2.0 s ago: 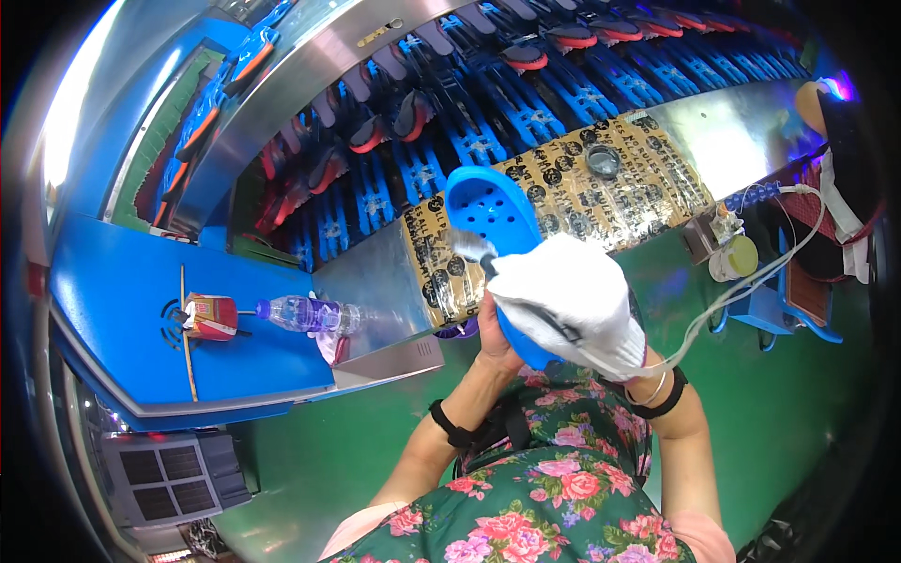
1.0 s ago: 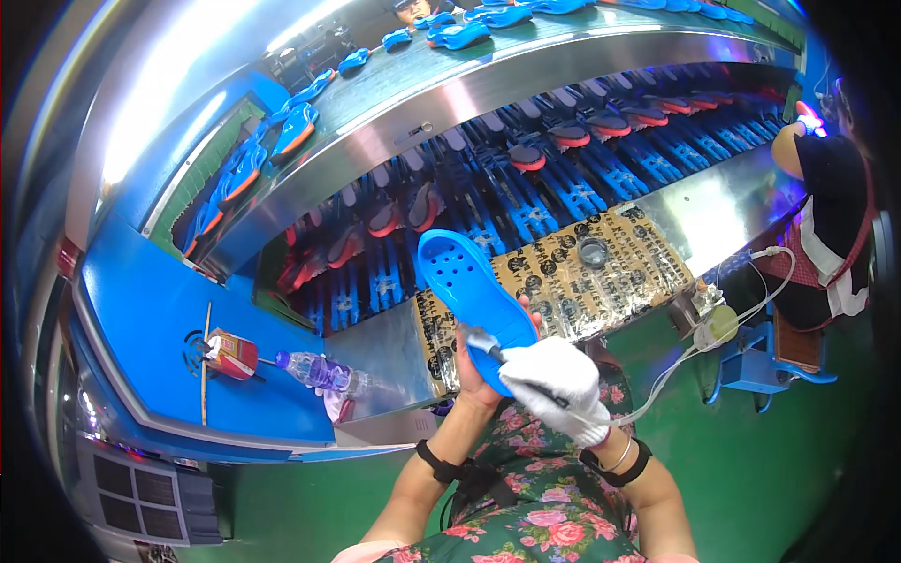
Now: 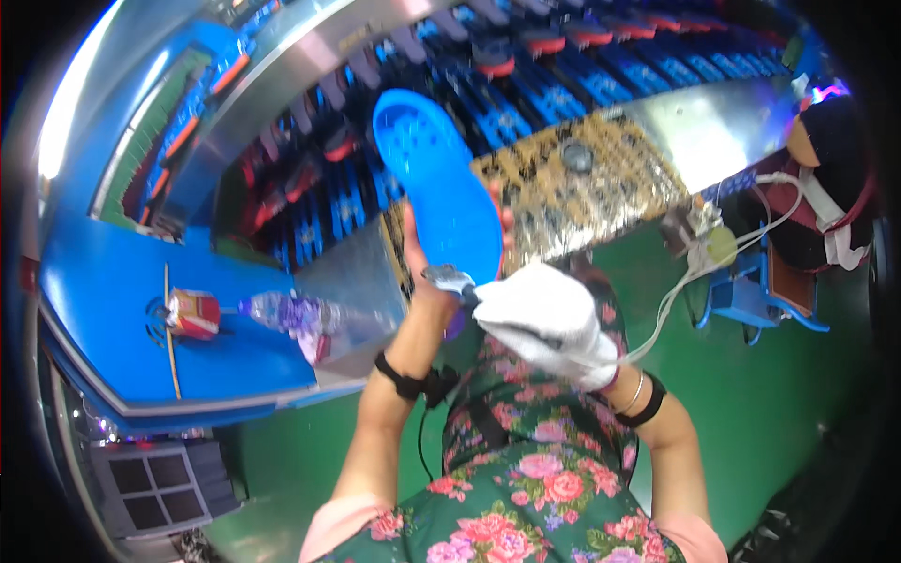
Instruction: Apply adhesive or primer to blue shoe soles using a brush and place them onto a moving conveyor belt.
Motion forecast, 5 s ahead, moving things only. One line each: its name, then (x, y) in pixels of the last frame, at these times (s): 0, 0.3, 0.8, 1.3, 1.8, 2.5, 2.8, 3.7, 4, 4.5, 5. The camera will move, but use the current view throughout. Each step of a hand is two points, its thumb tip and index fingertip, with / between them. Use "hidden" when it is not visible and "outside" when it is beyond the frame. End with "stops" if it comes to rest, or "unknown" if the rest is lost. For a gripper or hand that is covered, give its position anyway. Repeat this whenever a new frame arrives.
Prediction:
glue brush with feed tube: (476, 298) (487, 286) (479, 308) (477, 340) (481, 310) (483, 285) (568, 241) (523, 255) (526, 252) (550, 234) (577, 221)
blue shoe sole: (442, 190) (456, 177) (483, 180) (493, 205) (481, 186) (467, 212) (349, 178) (271, 27) (260, 34) stops
left hand: (399, 205)/(481, 179) (398, 195)/(492, 168) (412, 189)/(506, 181) (434, 194)/(505, 196) (427, 189)/(503, 188) (426, 216)/(477, 205) (275, 231)/(387, 154) (272, 44)/(199, 43) (280, 36)/(209, 33) outside outside
right hand: (497, 318)/(492, 302) (505, 314)/(501, 297) (503, 342)/(485, 330) (504, 359)/(494, 346) (503, 322)/(502, 307) (496, 308)/(482, 299) (581, 251)/(583, 233) (539, 258)/(540, 246) (540, 260)/(541, 244) (562, 241)/(563, 226) (590, 228)/(589, 216)

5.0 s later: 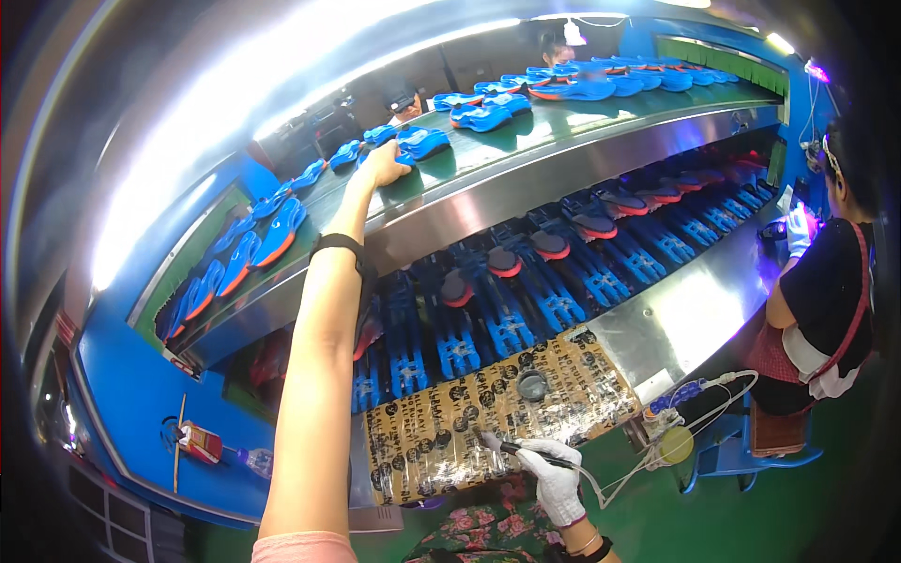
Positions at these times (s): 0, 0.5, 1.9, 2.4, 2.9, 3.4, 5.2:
glue brush with feed tube: (512, 448) (516, 448) (490, 434) (429, 471) (419, 478) (406, 453) (414, 487)
blue shoe sole: (391, 158) (435, 141) (424, 448) (459, 482) (437, 480) (431, 470) (409, 443)
left hand: (412, 172)/(398, 154) (455, 153)/(446, 134) (418, 458)/(438, 439) (411, 462)/(472, 454) (382, 462)/(446, 445) (389, 458)/(441, 435) (361, 432)/(432, 433)
right hand: (523, 454)/(526, 443) (525, 454)/(528, 444) (505, 441)/(505, 426) (439, 486)/(440, 468) (432, 490)/(432, 475) (418, 483)/(408, 471) (428, 512)/(422, 504)

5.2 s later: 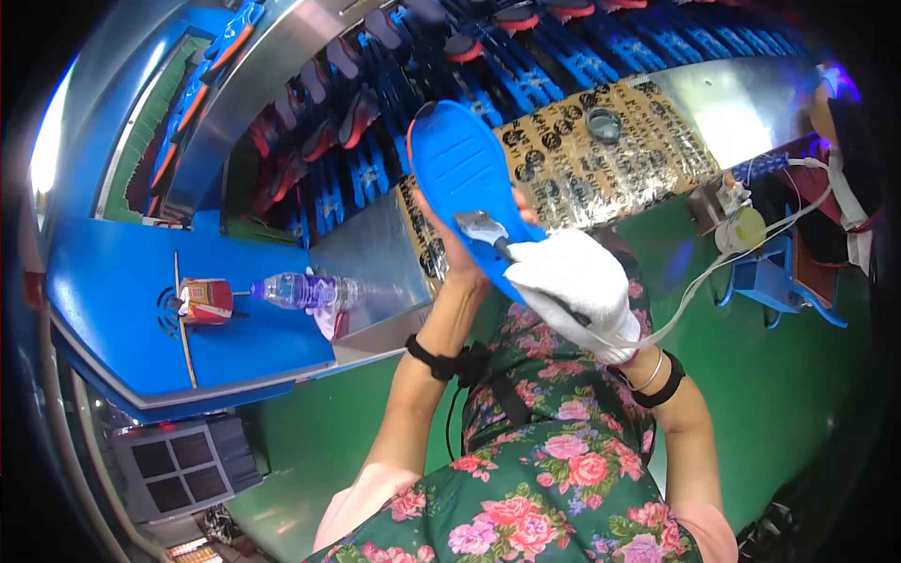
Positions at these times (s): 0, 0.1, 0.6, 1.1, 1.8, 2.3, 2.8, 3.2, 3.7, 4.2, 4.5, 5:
glue brush with feed tube: (505, 249) (505, 280) (518, 262) (497, 315) (544, 241) (527, 242) (523, 220) (518, 178) (521, 197) (509, 254) (506, 270) (520, 256)
blue shoe sole: (476, 197) (470, 201) (467, 193) (493, 196) (469, 196) (490, 264) (510, 229) (517, 225) (504, 230) (485, 200) (478, 188) (470, 184)
left hand: (404, 200)/(502, 180) (405, 202)/(499, 186) (400, 186)/(493, 171) (428, 156)/(529, 170) (443, 193)/(467, 176) (452, 277)/(503, 253) (465, 243)/(530, 217) (478, 243)/(534, 217) (479, 237)/(529, 212) (439, 223)/(523, 184) (437, 209)/(518, 175) (425, 196)/(510, 171)
right hand: (528, 286)/(523, 271) (528, 296)/(526, 285) (536, 291)/(534, 279) (524, 339)/(510, 325) (565, 243)/(564, 228) (541, 244)/(538, 230) (541, 243)/(540, 223) (543, 228)/(537, 198) (542, 239)/(537, 219) (531, 276)/(531, 261) (524, 293)/(523, 279) (540, 284)/(536, 272)

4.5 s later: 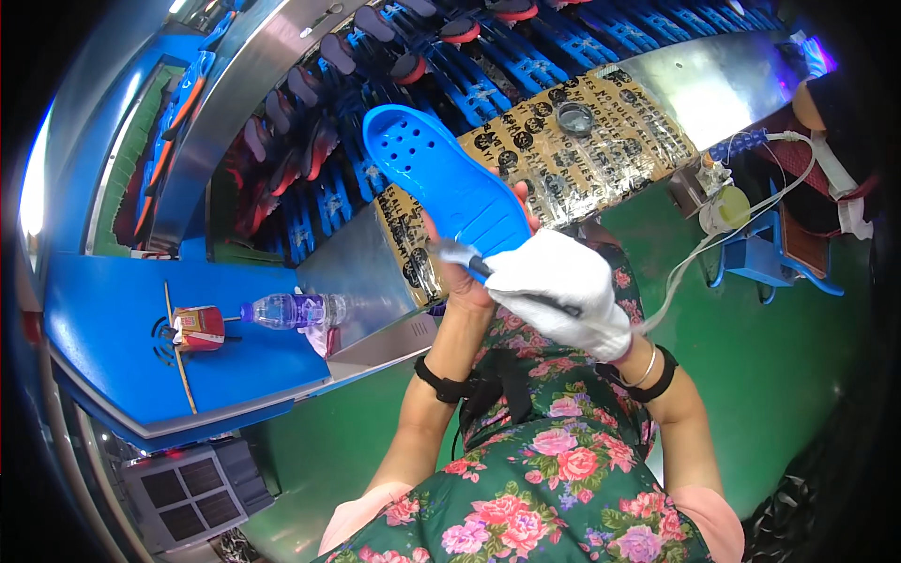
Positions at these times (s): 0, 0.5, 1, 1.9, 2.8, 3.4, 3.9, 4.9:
glue brush with feed tube: (481, 267) (494, 252) (491, 284) (507, 287) (495, 266) (531, 156) (586, 169) (538, 204)
blue shoe sole: (450, 187) (442, 185) (463, 160) (524, 181) (510, 168) (488, 178) (260, 111) outside
left hand: (411, 212)/(489, 171) (399, 200)/(482, 167) (408, 178)/(487, 152) (447, 177)/(526, 180) (442, 170)/(509, 171) (449, 185)/(507, 171) (196, 198)/(313, 65) outside
right hand: (503, 288)/(499, 274) (518, 278)/(511, 267) (515, 299)/(514, 286) (536, 315)/(526, 302) (523, 294)/(517, 283) (546, 186)/(542, 174) (606, 181)/(606, 161) (556, 210)/(555, 194)

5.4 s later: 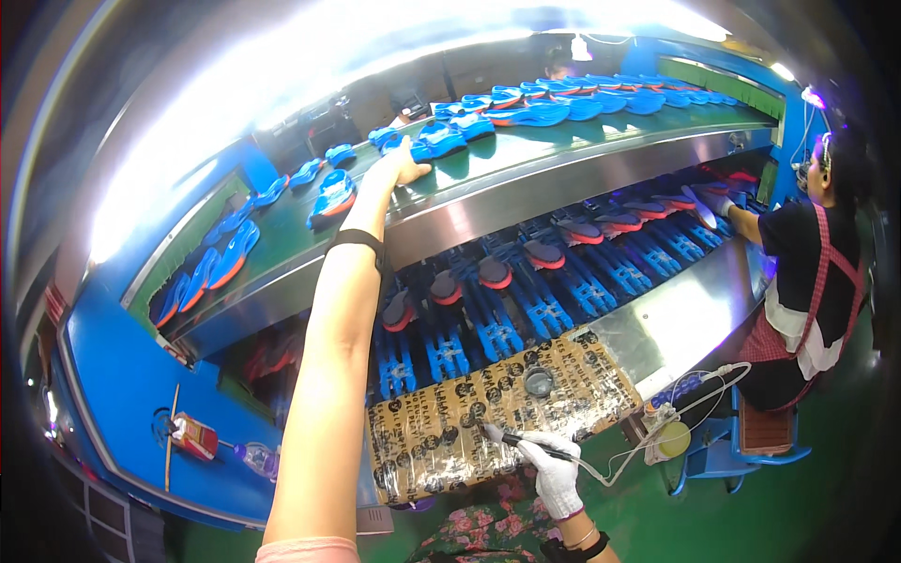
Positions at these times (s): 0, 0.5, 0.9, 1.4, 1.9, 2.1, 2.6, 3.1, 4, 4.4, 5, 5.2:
glue brush with feed tube: (512, 439) (516, 443) (519, 440) (474, 459) (475, 463) (466, 456) (439, 477) (446, 463) (436, 501) (441, 497) (424, 530) (431, 520)
blue shoe sole: (431, 145) (409, 174) (383, 312) (477, 484) (465, 473) (459, 473) (451, 480) (446, 470) (417, 453) (409, 446) (431, 446) (450, 446)
left hand: (438, 172)/(411, 138) (374, 170)/(366, 178) (375, 321)/(378, 297) (448, 468)/(495, 465) (411, 448)/(475, 438) (408, 447)/(466, 438) (406, 462)/(465, 441) (397, 448)/(456, 433) (375, 442)/(445, 454) (373, 433)/(434, 442) (389, 407)/(459, 421) (408, 405)/(472, 423)
right hand: (526, 445)/(529, 435) (526, 448)/(527, 439) (532, 450)/(534, 436) (486, 475)/(490, 458) (487, 478)/(489, 463) (481, 475)/(482, 457) (453, 496)/(448, 481) (459, 485)/(458, 477) (453, 514)/(451, 510) (452, 517)/(450, 509) (441, 543)/(435, 534) (443, 539)/(431, 532)

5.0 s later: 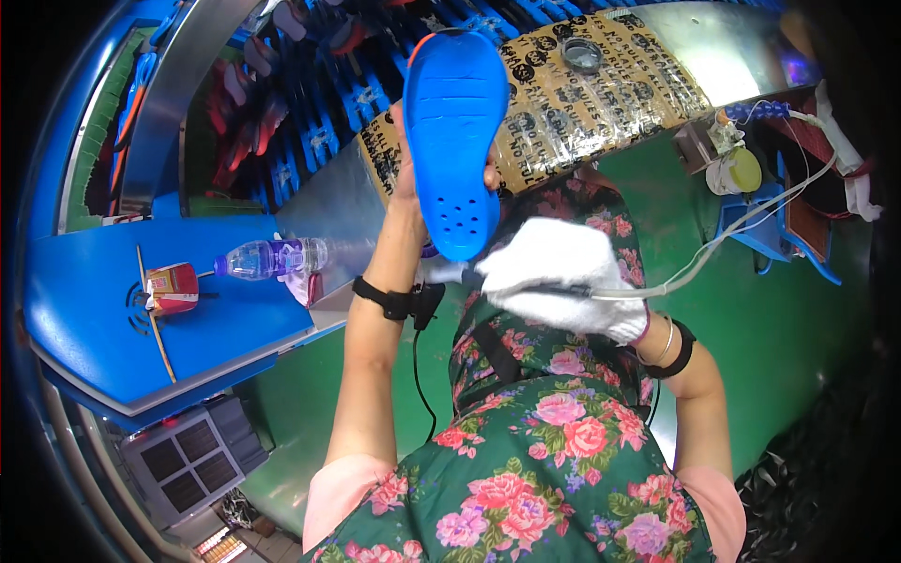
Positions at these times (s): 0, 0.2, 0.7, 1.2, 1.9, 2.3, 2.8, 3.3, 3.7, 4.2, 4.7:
glue brush with feed tube: (477, 277) (481, 259) (546, 174) (531, 171) (495, 114) (466, 163) (506, 149) (485, 196) (487, 251) (491, 235) (492, 251)
blue shoe sole: (455, 141) (482, 139) (451, 111) (471, 182) (486, 158) (490, 161) (469, 149) (443, 120) (440, 123) (467, 98) (504, 115)
left hand: (380, 111)/(486, 103) (406, 100)/(503, 109) (428, 109)/(456, 91) (424, 192)/(483, 162) (440, 169)/(508, 138) (458, 179)/(514, 152) (429, 157)/(506, 120) (403, 149)/(493, 105) (385, 137)/(491, 99) (402, 122)/(501, 95) (432, 110)/(527, 112)
right hand: (506, 295)/(497, 281) (503, 288)/(486, 279) (571, 180)/(567, 162) (549, 177)/(549, 159) (526, 148)/(524, 117) (507, 194)/(482, 173) (528, 187)/(531, 168) (505, 240)/(498, 224) (512, 276)/(505, 260) (515, 265)/(511, 251) (522, 291)/(499, 281)

